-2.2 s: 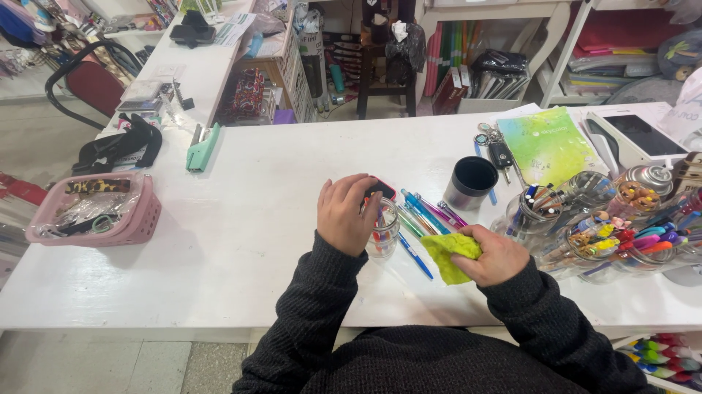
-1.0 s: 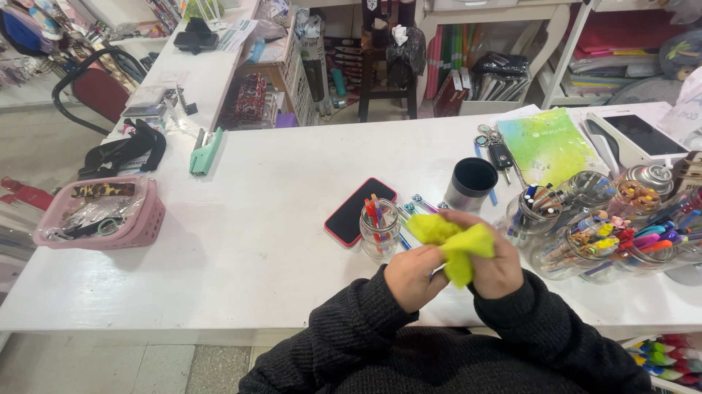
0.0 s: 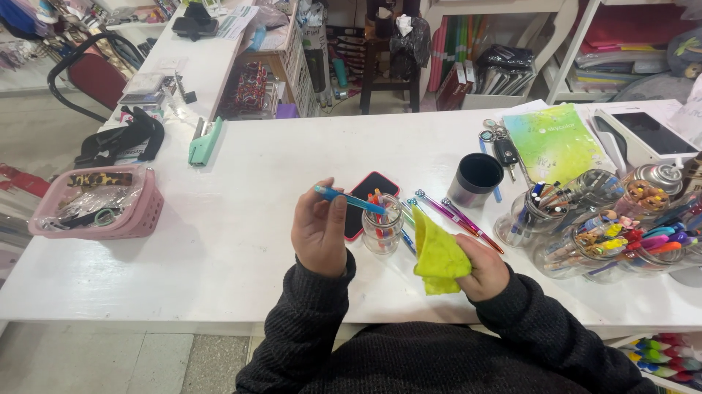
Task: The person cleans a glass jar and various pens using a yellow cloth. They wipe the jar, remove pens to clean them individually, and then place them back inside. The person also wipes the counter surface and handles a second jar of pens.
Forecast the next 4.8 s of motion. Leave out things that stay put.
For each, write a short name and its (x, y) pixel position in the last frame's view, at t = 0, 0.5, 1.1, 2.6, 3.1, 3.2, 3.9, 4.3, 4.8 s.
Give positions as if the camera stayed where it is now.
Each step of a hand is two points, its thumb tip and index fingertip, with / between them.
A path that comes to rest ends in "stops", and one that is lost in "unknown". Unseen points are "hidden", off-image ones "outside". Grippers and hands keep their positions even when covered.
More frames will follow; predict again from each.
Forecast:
yellow cloth: (439, 256) (460, 229) (452, 253) (440, 283) (462, 251) (451, 242) (444, 251) (447, 246) (435, 232)
light blue pen: (351, 200) (369, 203) hidden hidden hidden hidden hidden hidden hidden
dark blue pen: (408, 241) (408, 241) (408, 241) (413, 238) (412, 258) (405, 252) (354, 208) hidden hidden
left hand: (344, 197)/(332, 181) (371, 198)/(366, 175) (375, 199)/(373, 196) (391, 219)/(391, 198) (409, 232)/(408, 215) (426, 244)/(427, 231) (344, 205)/(338, 195) (369, 205)/(370, 201) (374, 206)/(371, 202)
right hand: (446, 261)/(441, 243) (470, 238)/(478, 205) (465, 250)/(458, 238) (434, 266)/(445, 263) (460, 255)/(474, 245) (438, 266)/(450, 235) (436, 254)/(433, 235) (439, 255)/(445, 242) (430, 238)/(440, 237)

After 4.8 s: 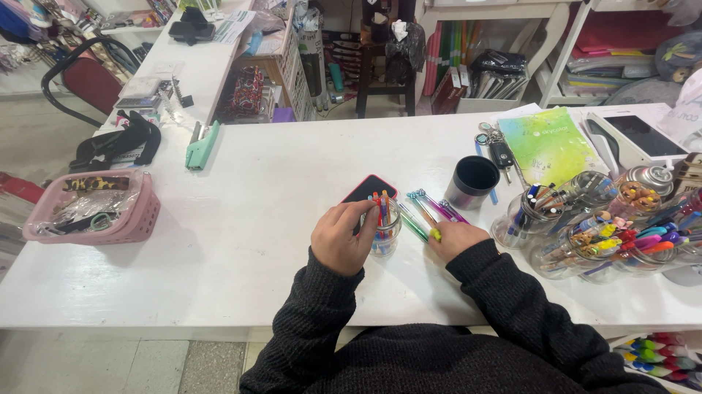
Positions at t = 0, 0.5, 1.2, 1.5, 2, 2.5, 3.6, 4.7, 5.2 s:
yellow cloth: (435, 234) (448, 247) (444, 268) (444, 271) (450, 264) (426, 244) (333, 289) outside (319, 361)
silvery teal pen: (417, 221) (419, 222) (419, 237) (418, 246) hidden hidden hidden hidden hidden
green pen with gold topper: (415, 229) (415, 229) (415, 229) (415, 229) (415, 229) (409, 227) (315, 351) outside outside
left hand: (377, 207)/(374, 204) (381, 213)/(376, 204) (438, 269)/(431, 256) (402, 232)/(395, 213) (376, 206)/(372, 189) (385, 213)/(379, 205) (340, 339)/(335, 310) outside (293, 386)/(289, 368)
right hand: (431, 240)/(440, 239) (439, 251)/(447, 233) (429, 277)/(429, 242) (435, 271)/(434, 244) (444, 259)/(440, 237) (427, 255)/(425, 236) (350, 313)/(324, 268) outside (312, 375)/(284, 365)

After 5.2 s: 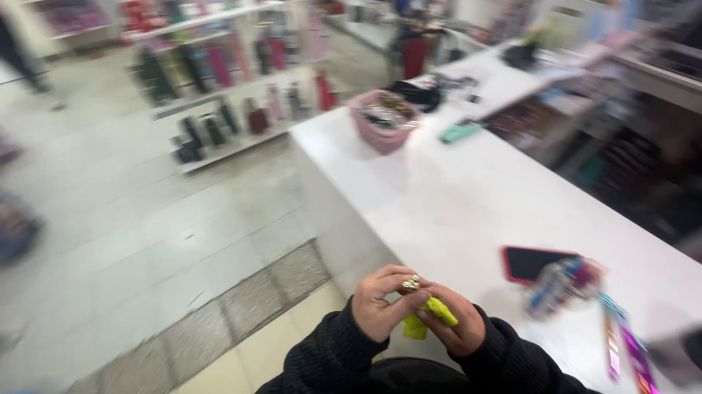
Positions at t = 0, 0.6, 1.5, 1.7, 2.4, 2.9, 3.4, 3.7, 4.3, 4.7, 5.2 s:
yellow cloth: (435, 313) (549, 359) (602, 358) (609, 358) (614, 348) (565, 357) (576, 360) (577, 363) (607, 373) (602, 373) (579, 369)
green pen with gold topper: (414, 287) (568, 237) hidden hidden hidden hidden hidden hidden hidden hidden hidden
rose gold pen with teal topper: (611, 339) (611, 339) (596, 327) (611, 321) (557, 312) (552, 319) (561, 236) (580, 258) hidden hidden hidden
magenta pen with silver topper: (630, 350) (630, 350) (630, 350) (630, 350) (630, 350) (630, 350) (630, 350) (630, 350) (624, 330) (596, 336) (592, 315)
left hand: (426, 298)/(428, 289) (552, 256)/(560, 238) (590, 288)/(606, 281) (584, 267)/(599, 256) (581, 330)/(581, 314) (558, 331)/(576, 322) (570, 245)/(578, 221) (592, 266)/(607, 241) (598, 273)/(599, 267) (592, 275)/(601, 273) (598, 315)/(597, 303)
right hand: (422, 316)/(414, 290) (545, 350)/(545, 334) (596, 366)/(617, 361) (599, 363)/(624, 356) (580, 359)/(632, 337) (548, 351)/(543, 328) (593, 342)/(581, 336) (594, 343)/(584, 342) (607, 365)/(632, 355) (590, 367)/(615, 375) (565, 354)/(580, 338)

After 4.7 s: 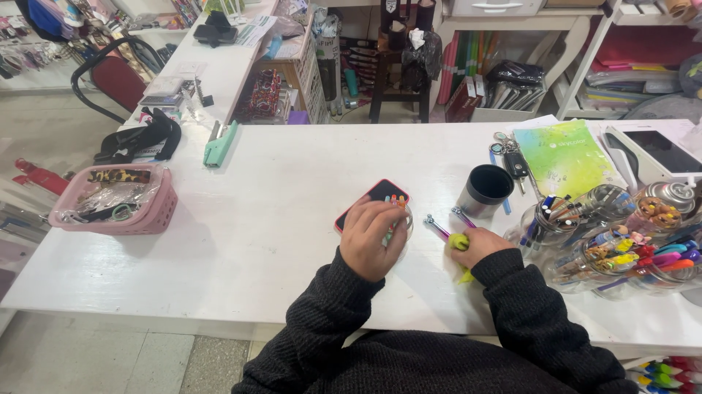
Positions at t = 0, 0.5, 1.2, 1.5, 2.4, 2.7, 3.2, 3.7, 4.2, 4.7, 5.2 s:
yellow cloth: (460, 250) (450, 282) (448, 269) (437, 271) (441, 273) (454, 260) (466, 249) (456, 275) (450, 271) (450, 275) (452, 280)
magenta pen with silver topper: (439, 230) (428, 246) (429, 249) (413, 240) hidden hidden hidden hidden hidden hidden hidden
pink and orange gradient pen: (464, 219) (464, 219) (464, 219) (464, 219) (464, 219) (464, 219) (453, 245) (470, 298) (464, 299) (441, 251) (416, 206)
left hand: (405, 219)/(408, 213) (430, 249)/(423, 238) (430, 263)/(433, 247) (404, 239)/(402, 227) (407, 216)/(410, 202) (407, 220)/(409, 206) (396, 222)/(403, 210) (427, 253)/(427, 232) (438, 280)/(440, 259) (399, 234)/(397, 215) (398, 207)/(395, 181)
right hand: (452, 254)/(465, 242) (436, 279)/(434, 259) (443, 272)/(437, 243) (436, 272)/(433, 244) (439, 272)/(435, 248) (446, 258)/(452, 246) (462, 258)/(473, 243) (445, 276)/(443, 258) (438, 281)/(433, 244) (434, 272)/(435, 244) (440, 279)/(441, 251)

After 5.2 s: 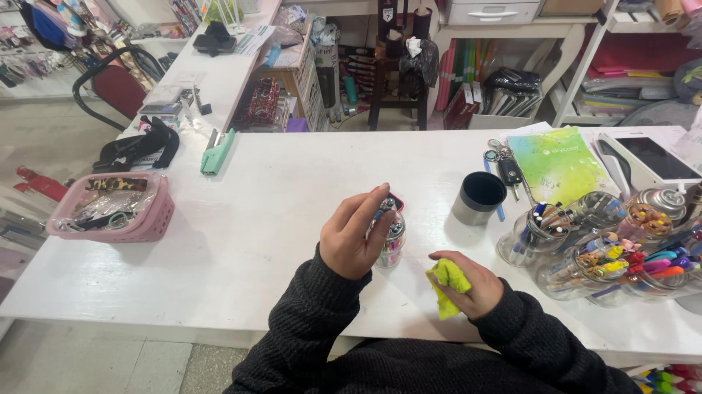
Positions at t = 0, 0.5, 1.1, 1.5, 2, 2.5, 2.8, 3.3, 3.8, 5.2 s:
yellow cloth: (446, 285) (446, 285) (441, 287) (443, 263) (414, 268) (433, 298) (457, 293) (426, 282) (435, 262) (406, 253)
small glass pen jar: (392, 241) (392, 241) (392, 241) (385, 228) (388, 257) (419, 282) (465, 310) (397, 301) (403, 292) (477, 283)
left hand: (389, 212)/(384, 187) (399, 211)/(399, 193) (422, 229)/(401, 202) (409, 243)/(364, 199) (413, 282)/(387, 230) (436, 288)/(395, 235) (473, 324)/(435, 252) (414, 298)/(367, 266) (425, 302)/(372, 257) (494, 324)/(476, 255)
right hand: (434, 284)/(435, 255) (437, 285)/(436, 257) (425, 293)/(426, 261) (444, 255)/(439, 238) (425, 285)/(420, 234) (439, 282)/(420, 265) (455, 261)/(429, 254) (432, 301)/(414, 258) (432, 292)/(424, 262) (486, 332)/(496, 317)

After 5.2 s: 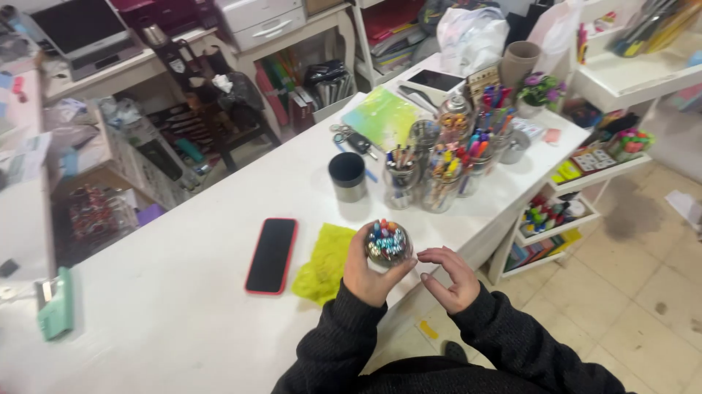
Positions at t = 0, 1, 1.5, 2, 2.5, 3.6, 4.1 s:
small glass pen jar: (387, 244) (418, 201) (418, 201) (418, 201) (418, 201) hidden hidden
left hand: (419, 265)/(374, 223) (438, 223)/(391, 195) (417, 273)/(412, 262) (571, 269)/(573, 261) outside outside/(701, 18) (671, 21)/(644, 8)
right hand: (421, 275)/(419, 259) (476, 255)/(469, 251) (434, 289)/(427, 284) (584, 289)/(579, 278) outside outside outside

